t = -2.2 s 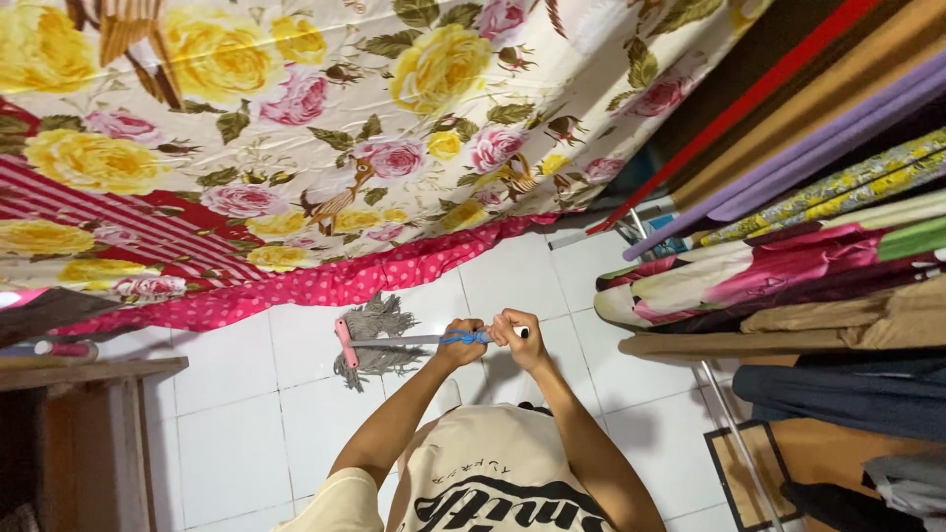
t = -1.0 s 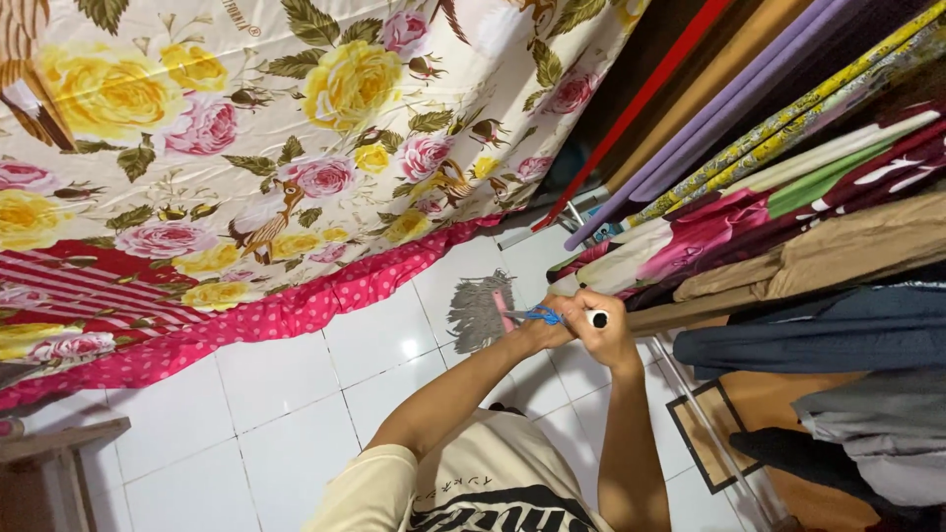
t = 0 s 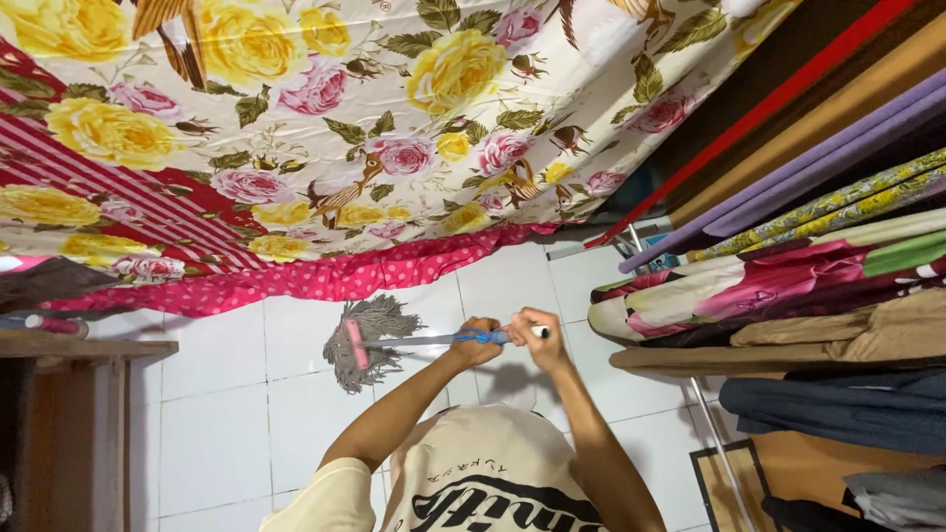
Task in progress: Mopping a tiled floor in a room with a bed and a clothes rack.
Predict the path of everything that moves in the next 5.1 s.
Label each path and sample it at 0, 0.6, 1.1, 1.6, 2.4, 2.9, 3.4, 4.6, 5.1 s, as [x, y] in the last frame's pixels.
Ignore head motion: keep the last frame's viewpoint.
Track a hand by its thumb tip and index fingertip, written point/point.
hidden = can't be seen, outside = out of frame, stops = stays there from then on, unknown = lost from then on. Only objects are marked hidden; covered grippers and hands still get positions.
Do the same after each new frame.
string mop with grey head and pink clamp: [405, 341] [534, 325] [491, 320] [371, 327] [379, 343] [533, 357] [547, 360] [318, 374] [436, 375]
left hand: [497, 341]/[496, 339] [590, 340]/[591, 333] [564, 339]/[564, 332] [467, 330]/[472, 328] [477, 336]/[472, 343] [598, 375]/[596, 368] [619, 383]/[617, 376] [418, 367]/[419, 368] [521, 376]/[525, 368]
right hand: [514, 315]/[522, 337] [565, 322]/[575, 337] [556, 326]/[562, 342] [474, 315]/[481, 334] [479, 322]/[486, 343] [583, 362]/[593, 379] [608, 376]/[615, 390] [406, 363]/[411, 382] [474, 372]/[482, 387]

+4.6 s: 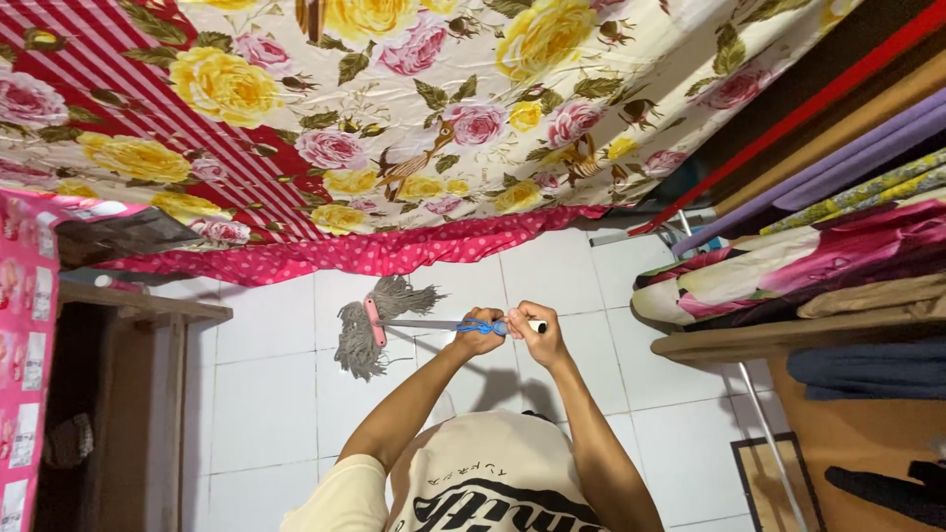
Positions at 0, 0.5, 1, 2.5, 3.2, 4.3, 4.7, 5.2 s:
string mop with grey head and pink clamp: [417, 324] [538, 324] [562, 323] [554, 326] [466, 338] [387, 347] [463, 337] [503, 325]
left hand: [505, 323]/[504, 326] [611, 331]/[614, 324] [632, 345]/[633, 339] [612, 330]/[615, 322] [547, 346]/[555, 345] [478, 340]/[473, 340] [555, 352]/[553, 352] [567, 344]/[564, 340]
right hand: [511, 311]/[514, 330] [598, 310]/[603, 327] [632, 330]/[638, 342] [583, 313]/[595, 330] [553, 335]/[553, 349] [474, 338]/[477, 358] [565, 335]/[561, 357] [538, 327]/[543, 343]

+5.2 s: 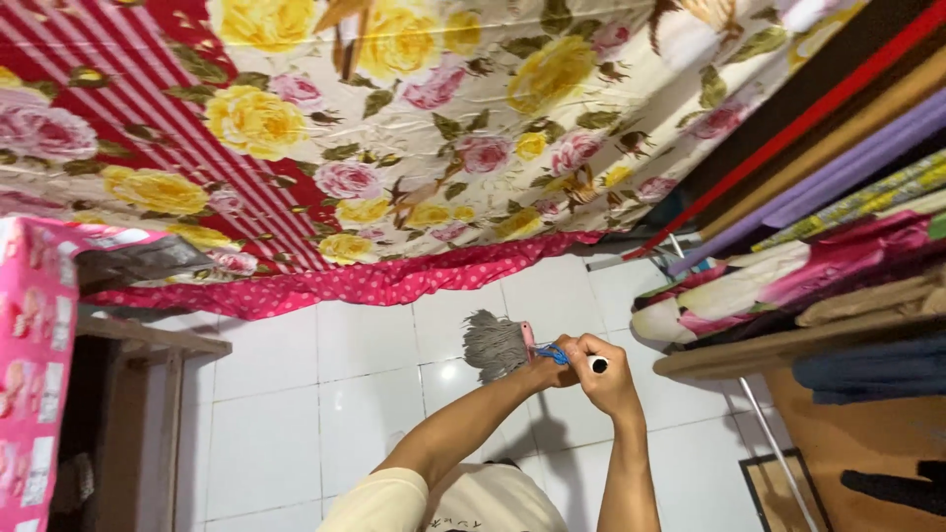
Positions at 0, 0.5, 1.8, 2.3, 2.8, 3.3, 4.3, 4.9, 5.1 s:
string mop with grey head and pink clamp: [529, 346] [415, 355] [496, 361] [462, 369] [340, 375] [317, 392] [453, 380] [308, 415] [297, 425]
left hand: [590, 366]/[587, 361] [500, 367]/[503, 364] [559, 375]/[552, 371] [537, 378]/[540, 373] [433, 370]/[441, 368] [416, 379]/[412, 380] [528, 377]/[533, 370] [407, 399]/[408, 391] [399, 413]/[400, 405]
right hand: [569, 346]/[574, 362] [490, 348]/[496, 364] [501, 353]/[516, 369] [518, 362]/[528, 380] [423, 356]/[429, 371] [408, 368]/[418, 388] [499, 370]/[510, 384] [401, 390]/[404, 403] [393, 397]/[402, 414]

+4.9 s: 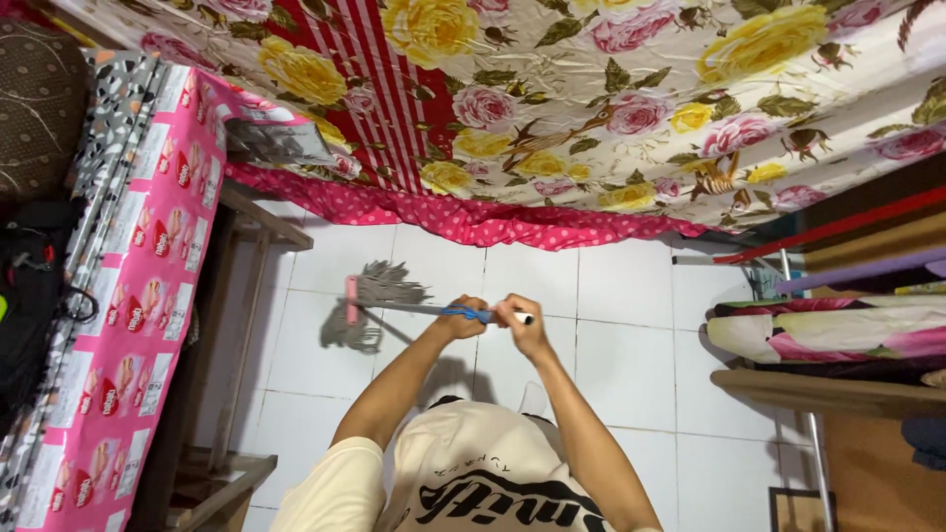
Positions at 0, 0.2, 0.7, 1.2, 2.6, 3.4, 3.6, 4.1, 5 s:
string mop with grey head and pink clamp: [399, 306] [388, 312] [537, 324] [641, 330] [362, 325] [565, 352] [571, 354] [457, 344] [417, 351]
left hand: [486, 318]/[486, 311] [475, 329]/[475, 322] [611, 330]/[612, 332] [681, 360]/[683, 353] [450, 341]/[445, 341] [623, 371]/[625, 368] [637, 376]/[642, 374] [535, 349]/[538, 347] [502, 357]/[511, 357]
right hand: [498, 304]/[497, 317] [489, 309]/[493, 327] [631, 312]/[640, 340] [690, 330]/[695, 348] [455, 334]/[458, 350] [590, 352]/[598, 373] [617, 358]/[611, 354] [538, 342]/[532, 341] [506, 347]/[499, 350]

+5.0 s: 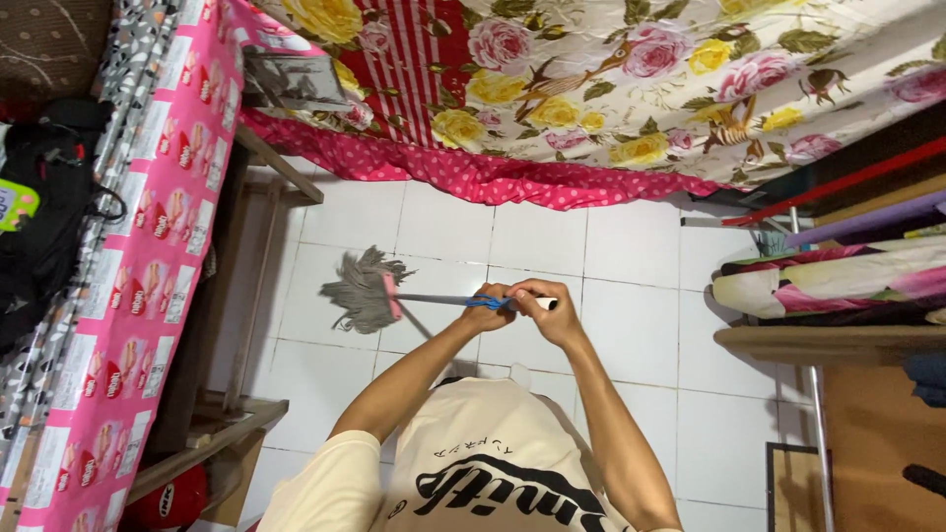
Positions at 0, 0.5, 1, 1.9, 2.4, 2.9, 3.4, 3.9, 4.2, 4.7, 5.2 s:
string mop with grey head and pink clamp: [426, 299] [569, 326] [590, 326] [373, 308] [368, 308] [506, 331] [527, 332] [422, 327] [358, 329] [344, 344] [500, 383]
left hand: [511, 308]/[520, 309] [640, 336]/[642, 326] [646, 345]/[639, 341] [458, 315]/[458, 312] [468, 314]/[461, 318] [585, 346]/[584, 343] [606, 350]/[603, 345] [509, 341]/[512, 333] [448, 338]/[451, 335] [437, 343]/[435, 347] [577, 395]/[573, 396]
right hand: [516, 293]/[509, 296] [630, 323]/[618, 327] [648, 329]/[657, 350] [460, 297]/[470, 316] [467, 304]/[472, 325] [569, 332]/[578, 359] [592, 346]/[600, 361] [509, 339]/[516, 356] [449, 333]/[447, 348] [432, 346]/[436, 365] [581, 397]/[581, 421]

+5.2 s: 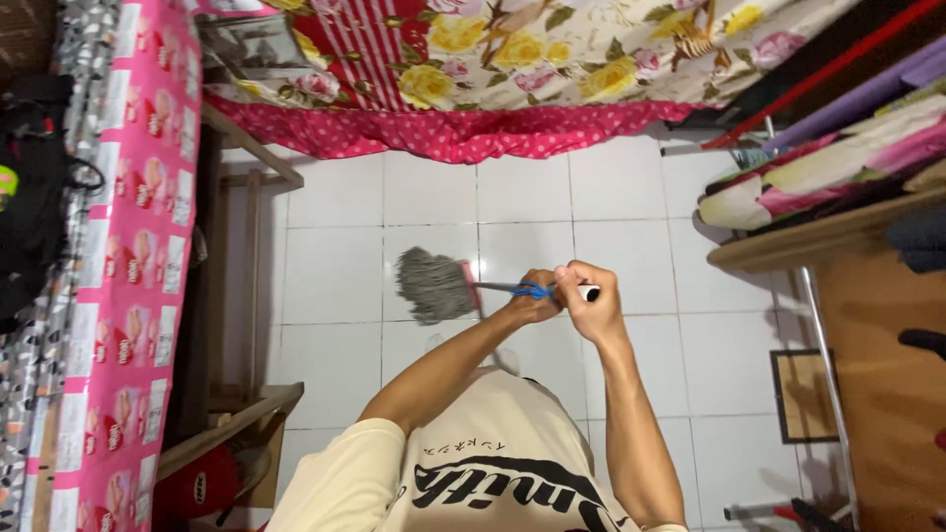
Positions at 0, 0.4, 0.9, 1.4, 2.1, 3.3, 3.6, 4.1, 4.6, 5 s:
string mop with grey head and pink clamp: [485, 285] [581, 303] [533, 302] [372, 305] [451, 319] [381, 327] [336, 332] [403, 348] [570, 387] [564, 392]
left hand: [563, 294]/[560, 297] [637, 326]/[634, 317] [595, 329]/[591, 329] [450, 308]/[458, 308] [529, 331]/[533, 332] [474, 344]/[477, 344] [440, 341]/[435, 344] [493, 361]/[501, 360] [612, 416]/[608, 412] [625, 427]/[618, 422]
right hand: [558, 269]/[562, 295] [636, 299]/[639, 321] [612, 310]/[615, 335] [460, 292]/[465, 312] [538, 309]/[539, 340] [492, 336]/[497, 358] [444, 335]/[447, 357] [507, 349]/[507, 373] [616, 415]/[620, 442] [652, 435]/[649, 456]

